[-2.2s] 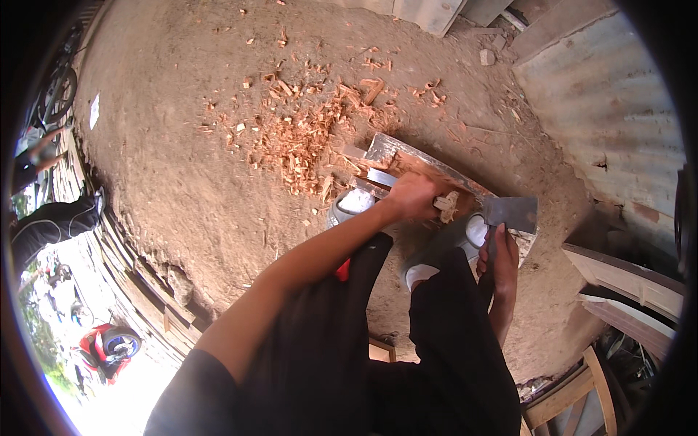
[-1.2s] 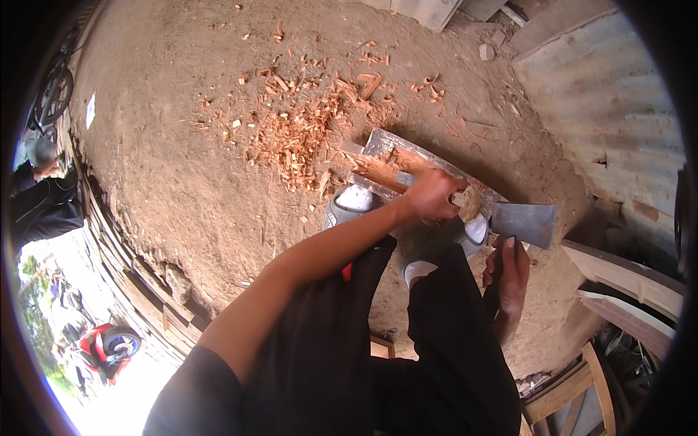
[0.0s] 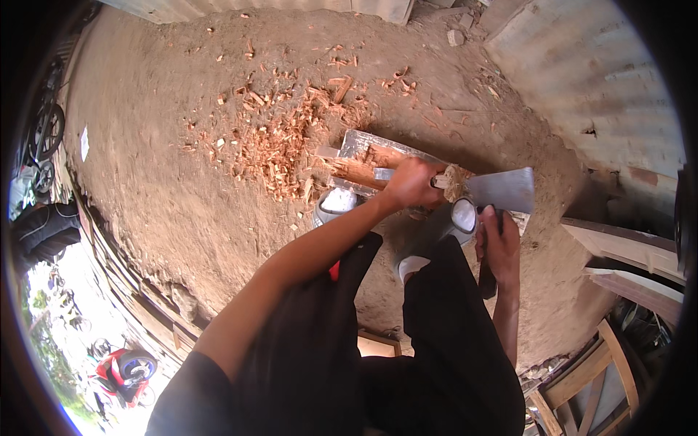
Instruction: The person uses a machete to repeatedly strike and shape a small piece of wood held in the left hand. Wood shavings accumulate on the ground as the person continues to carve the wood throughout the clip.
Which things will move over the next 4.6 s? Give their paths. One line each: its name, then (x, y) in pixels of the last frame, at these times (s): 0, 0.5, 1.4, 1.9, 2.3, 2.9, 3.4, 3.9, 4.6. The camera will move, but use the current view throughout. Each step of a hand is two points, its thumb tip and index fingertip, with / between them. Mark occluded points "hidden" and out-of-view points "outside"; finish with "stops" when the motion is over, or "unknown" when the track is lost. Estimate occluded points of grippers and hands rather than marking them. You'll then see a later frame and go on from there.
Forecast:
hatchet with dark handle: (497, 204) (498, 203) (509, 197) (486, 201) (483, 206) (499, 203) (492, 191) (511, 203) (499, 205)
right hand: (489, 206)/(482, 224) (484, 202)/(477, 219) (502, 195)/(489, 213) (484, 201)/(477, 220) (468, 208)/(463, 227) (486, 199)/(476, 216) (486, 195)/(480, 214) (501, 194)/(484, 210) (488, 201)/(475, 217)

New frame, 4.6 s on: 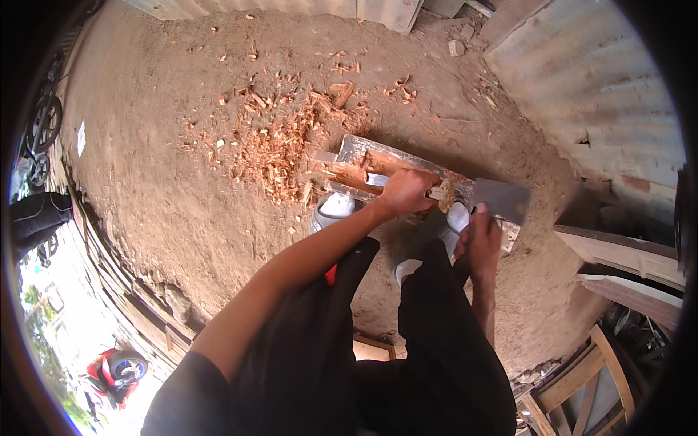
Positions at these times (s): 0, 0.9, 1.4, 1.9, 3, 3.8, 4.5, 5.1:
chisel with frayed wooden handle: (417, 189) (411, 184) (399, 182) (408, 190) (404, 188) (394, 187) (395, 181) (396, 182)
hatchet with dark handle: (493, 210) (487, 210) (478, 212) (481, 219) (491, 216) (459, 206) (465, 215) (474, 210)
left hand: (433, 201)/(432, 185) (428, 196)/(427, 182) (416, 193)/(420, 176) (423, 204)/(429, 185) (422, 202)/(428, 178) (418, 203)/(425, 178) (411, 191)/(408, 175) (410, 194)/(411, 178)
right hand: (482, 206)/(470, 222) (480, 212)/(474, 230) (469, 214)/(461, 232) (475, 224)/(467, 239) (476, 213)/(469, 227) (450, 215)/(453, 230) (454, 213)/(451, 224) (454, 207)/(454, 220)

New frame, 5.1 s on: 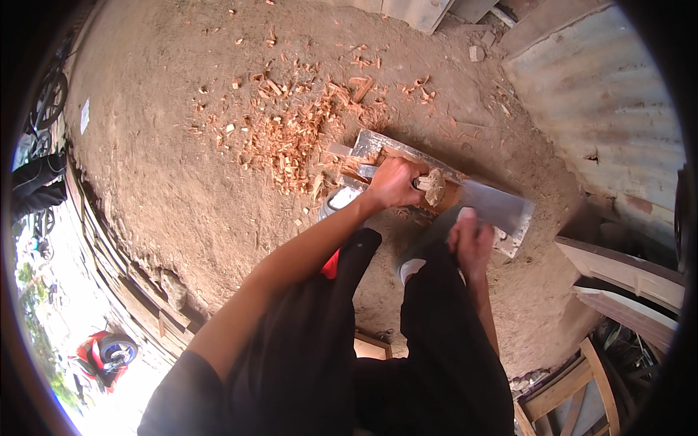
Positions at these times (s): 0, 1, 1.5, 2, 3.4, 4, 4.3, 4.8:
chisel with frayed wooden handle: (408, 181) (419, 194) (416, 179) (419, 181) (421, 182) (415, 186) (413, 189) (407, 184)
hatchet with dark handle: (484, 215) (498, 217) (489, 225) (509, 207) (488, 208) (498, 210) (482, 210) (487, 207)
left hand: (421, 195)/(423, 178) (430, 209)/(438, 193) (429, 185)/(429, 172) (430, 188)/(431, 173) (435, 196)/(434, 180) (436, 205)/(440, 181) (435, 206)/(439, 183) (431, 201)/(435, 176)
right hand: (465, 211)/(464, 224) (487, 217)/(478, 234) (475, 228)/(468, 233) (486, 205)/(478, 225) (481, 206)/(473, 224) (488, 212)/(481, 228) (473, 216)/(469, 232) (477, 211)/(472, 228)

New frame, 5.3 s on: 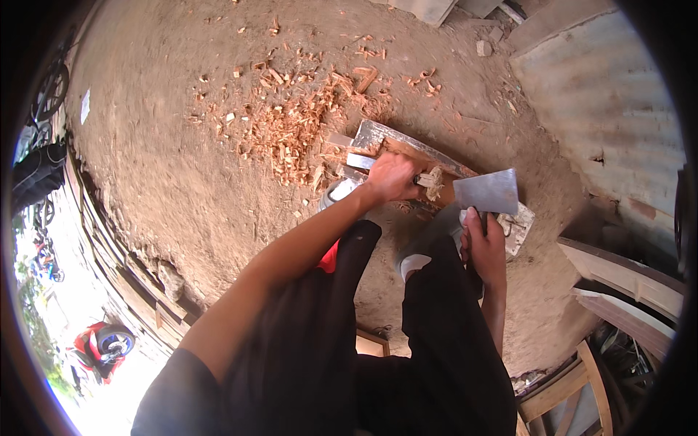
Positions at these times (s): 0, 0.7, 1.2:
chisel with frayed wooden handle: (401, 173) (423, 179) (425, 184)
hatchet with dark handle: (483, 204) (503, 216) (523, 217)
left hand: (417, 190)/(423, 173) (439, 195)/(438, 176) (438, 200)/(452, 180)
right hand: (470, 210)/(467, 227) (497, 218)/(484, 232) (517, 218)/(501, 229)

